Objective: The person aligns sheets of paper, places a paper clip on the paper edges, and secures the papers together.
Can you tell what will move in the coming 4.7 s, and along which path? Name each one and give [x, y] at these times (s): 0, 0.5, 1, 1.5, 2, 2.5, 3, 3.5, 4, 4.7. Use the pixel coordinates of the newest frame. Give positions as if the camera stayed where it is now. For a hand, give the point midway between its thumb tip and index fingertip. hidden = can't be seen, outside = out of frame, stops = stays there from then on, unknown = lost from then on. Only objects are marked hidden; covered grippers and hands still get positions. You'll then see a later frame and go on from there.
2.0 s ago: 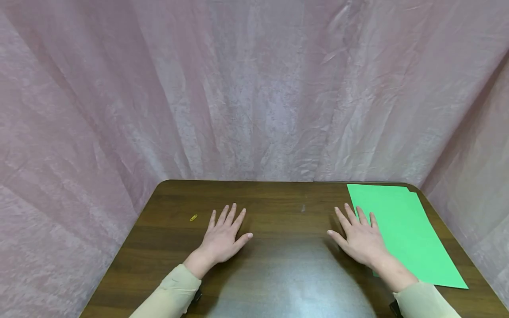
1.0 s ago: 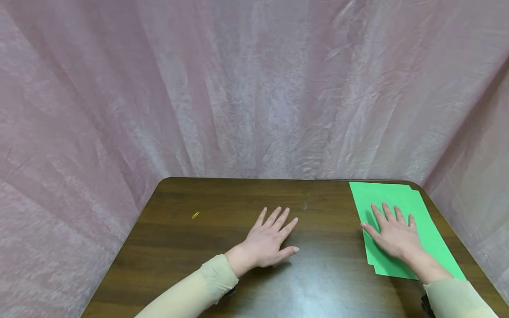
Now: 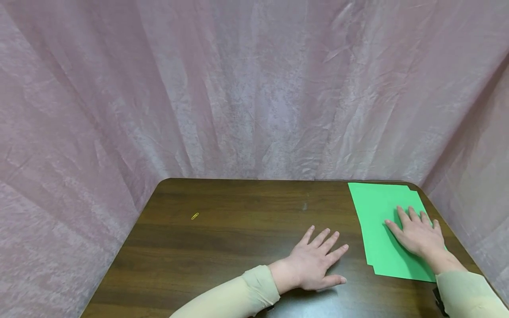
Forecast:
stack of green paper sheets: [402, 229] [402, 229] [393, 228] [381, 230] [373, 231] [357, 231] [341, 231] [325, 231] [308, 229] [293, 233]
right hand: [389, 212] [390, 215] [382, 216] [373, 218] [375, 220] [367, 233] [352, 232] unknown

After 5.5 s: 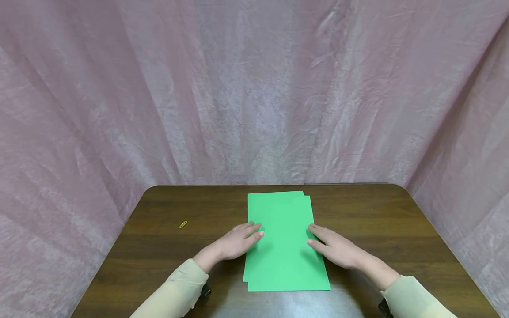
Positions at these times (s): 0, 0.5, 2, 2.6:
left hand: [259, 228] [230, 209] [236, 224] [238, 225]
right hand: [307, 232] [325, 213] [324, 219] [323, 222]

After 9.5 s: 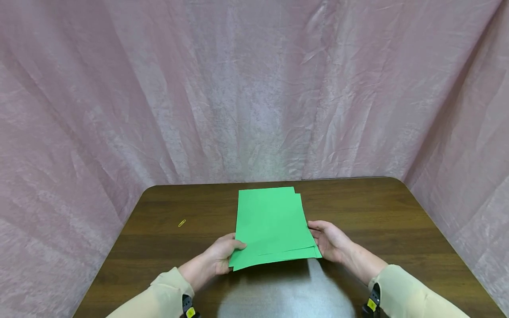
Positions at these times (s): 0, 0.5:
stack of green paper sheets: [272, 224] [279, 237]

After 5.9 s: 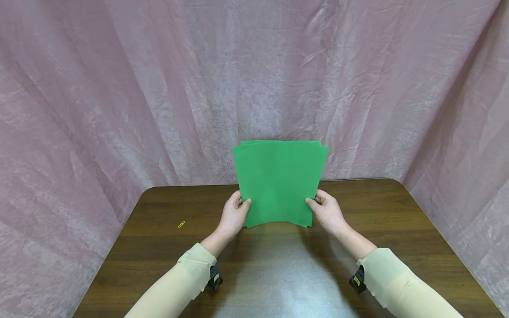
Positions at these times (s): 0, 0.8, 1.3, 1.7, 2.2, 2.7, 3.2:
left hand: [248, 195] [249, 187] [250, 174] [251, 170] [253, 173] stops
right hand: [303, 196] [308, 182] [309, 174] [310, 169] [307, 173] [310, 154] [291, 149]

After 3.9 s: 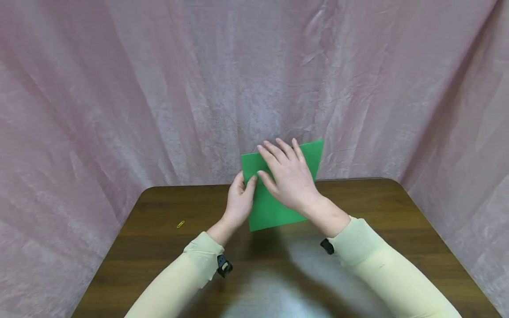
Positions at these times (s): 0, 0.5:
right hand: [257, 159] [313, 149]

